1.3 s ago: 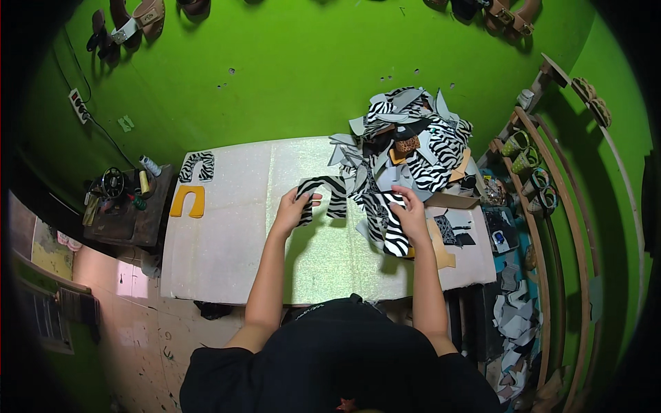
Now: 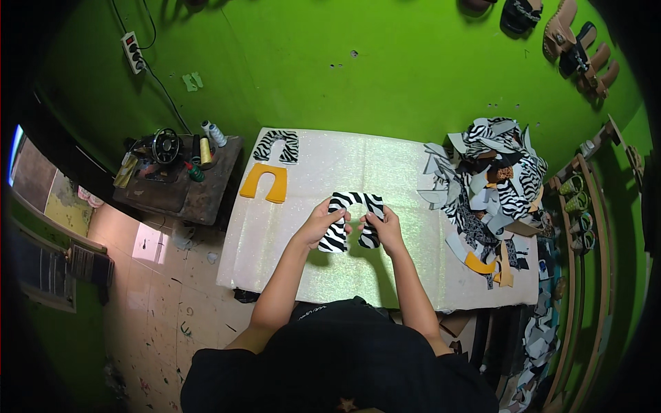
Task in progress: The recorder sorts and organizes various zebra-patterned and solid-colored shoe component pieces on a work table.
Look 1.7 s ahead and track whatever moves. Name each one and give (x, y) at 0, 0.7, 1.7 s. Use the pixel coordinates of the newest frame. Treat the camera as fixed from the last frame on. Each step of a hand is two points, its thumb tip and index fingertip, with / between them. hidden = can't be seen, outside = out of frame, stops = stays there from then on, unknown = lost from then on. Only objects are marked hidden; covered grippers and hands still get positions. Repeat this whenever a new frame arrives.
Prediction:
zebra-patterned U-shaped shoe piece: (344, 212) (293, 175) (284, 146)
left hand: (345, 210)/(347, 205) (273, 184)/(280, 173) (270, 156)/(262, 146)
right hand: (368, 213)/(367, 210) (312, 187)/(312, 185) (300, 153)/(305, 150)

